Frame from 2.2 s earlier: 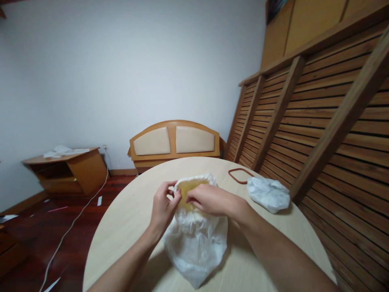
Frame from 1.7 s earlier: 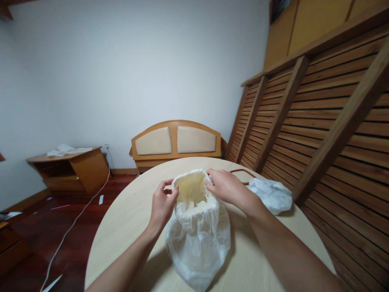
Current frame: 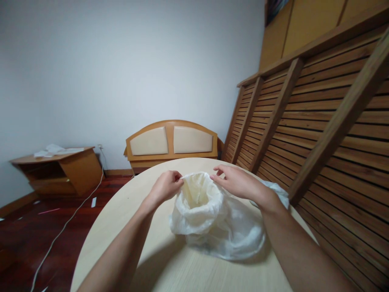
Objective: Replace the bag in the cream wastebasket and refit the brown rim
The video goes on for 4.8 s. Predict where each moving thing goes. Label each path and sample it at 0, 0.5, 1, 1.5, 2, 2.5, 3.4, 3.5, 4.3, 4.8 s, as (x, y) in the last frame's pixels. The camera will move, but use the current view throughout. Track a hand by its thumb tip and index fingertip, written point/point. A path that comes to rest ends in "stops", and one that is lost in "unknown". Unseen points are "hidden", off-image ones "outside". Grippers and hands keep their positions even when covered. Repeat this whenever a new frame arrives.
cream wastebasket: (198, 208) (189, 192) (186, 191) (189, 198) (192, 201) (195, 202) stops
translucent white bin liner: (210, 219) (195, 196) (191, 199) (195, 207) (196, 211) (199, 213) (200, 215) (201, 215) (199, 212) (200, 215)
left hand: (182, 181)/(184, 184) (170, 172)/(170, 176) (169, 173)/(169, 177) (173, 176)/(172, 180) (176, 179)/(175, 183) (187, 178)/(190, 179) (188, 180)/(193, 174) (187, 180)/(193, 174) (184, 176)/(187, 171) (205, 195)/(193, 171)
right hand: (210, 176)/(212, 172) (209, 170)/(203, 167) unknown

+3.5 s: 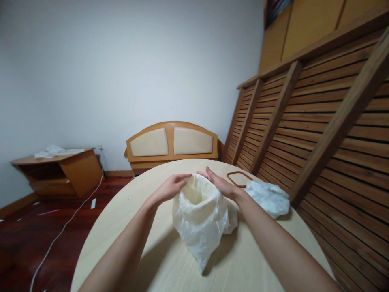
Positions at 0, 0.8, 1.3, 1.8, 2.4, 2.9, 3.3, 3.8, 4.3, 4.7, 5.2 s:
brown wastebasket rim: (239, 178) (240, 179) (234, 181) (229, 180) (223, 179) (198, 170) (192, 178) (192, 183) (193, 188) (196, 187) (198, 188)
left hand: (188, 182)/(193, 176) (185, 178)/(187, 172) (206, 197)/(194, 173) (205, 201)/(193, 173) (206, 200)/(194, 173) (186, 164)/(185, 161) (181, 170)/(180, 175) (179, 173)/(179, 180) (179, 177)/(178, 184) stops
right hand: (205, 166)/(192, 173) (223, 190)/(229, 183) (222, 193)/(225, 188) unknown

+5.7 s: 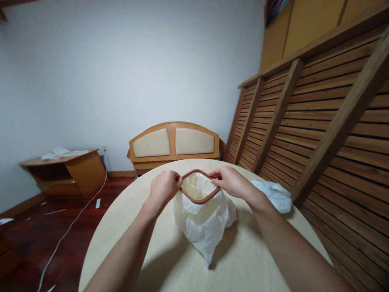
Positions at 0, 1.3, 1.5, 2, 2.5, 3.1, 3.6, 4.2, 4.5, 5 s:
left hand: (180, 178)/(179, 184) (176, 180)/(175, 184) (177, 180)/(175, 183) (177, 179)/(176, 183) (180, 180)/(181, 180) (180, 180)/(182, 179) (177, 182)/(179, 184) (191, 177)/(193, 174) (193, 182)/(194, 176) (179, 188)/(185, 176)
right hand: (211, 181)/(205, 182) (190, 195)/(190, 179) (190, 200)/(190, 180) (191, 204)/(188, 180) (198, 208)/(190, 178) (199, 211)/(194, 173) (196, 210)/(190, 175) (193, 207)/(191, 176) (195, 209)/(190, 176) (199, 210)/(195, 176)

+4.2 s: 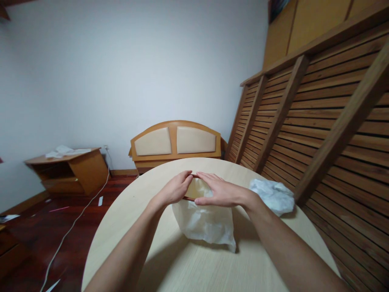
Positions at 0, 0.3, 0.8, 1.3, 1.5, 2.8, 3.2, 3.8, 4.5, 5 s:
cream wastebasket: (198, 206) (199, 207) (196, 207) (198, 208) (198, 208) (214, 191) (221, 185) (223, 178) (233, 166) (236, 168)
translucent white bin liner: (205, 218) (206, 217) (202, 217) (203, 217) (203, 217) (214, 199) (220, 194) (219, 182) (231, 170) (238, 170)
brown wastebasket rim: (198, 187) (198, 189) (196, 189) (197, 189) (198, 189) (215, 172) (222, 170) (224, 162) (234, 154) (236, 155)
left hand: (193, 176)/(194, 173) (195, 181)/(195, 175) (181, 186)/(186, 174) (183, 198)/(188, 179) (184, 198)/(187, 178) (191, 196)/(188, 193) (206, 224)/(205, 209) (206, 222)/(206, 209) (205, 220)/(206, 207) (204, 223)/(205, 208)
right hand: (194, 205)/(192, 174) (196, 207)/(192, 174) (200, 208)/(197, 175) (207, 206)/(205, 179) (209, 206)/(207, 176) (218, 181)/(227, 172) (220, 179)/(232, 172) (218, 168)/(218, 166) (230, 161)/(232, 156) (207, 219)/(206, 205)

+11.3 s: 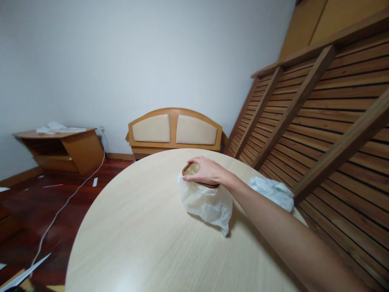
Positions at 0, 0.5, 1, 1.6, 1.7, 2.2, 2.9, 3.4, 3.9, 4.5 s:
cream wastebasket: (202, 193) (200, 191) (197, 194) (195, 195) (193, 194) (195, 185) stops
translucent white bin liner: (206, 202) (203, 200) (199, 202) (198, 202) (197, 202) (197, 193) (199, 184) (198, 182) (193, 182) (189, 175)
brown wastebasket rim: (201, 174) (196, 169) (195, 163) (217, 145) (229, 146) (231, 180) (243, 195) (246, 209) stops
right hand: (183, 179)/(186, 165) (183, 171)/(184, 159) (190, 168)/(185, 156) (238, 134)/(215, 137) (251, 132)/(224, 135) (217, 172)/(225, 167) (223, 185)/(219, 185) (224, 175)/(222, 177) (212, 206)/(212, 207) (216, 175)/(214, 181)

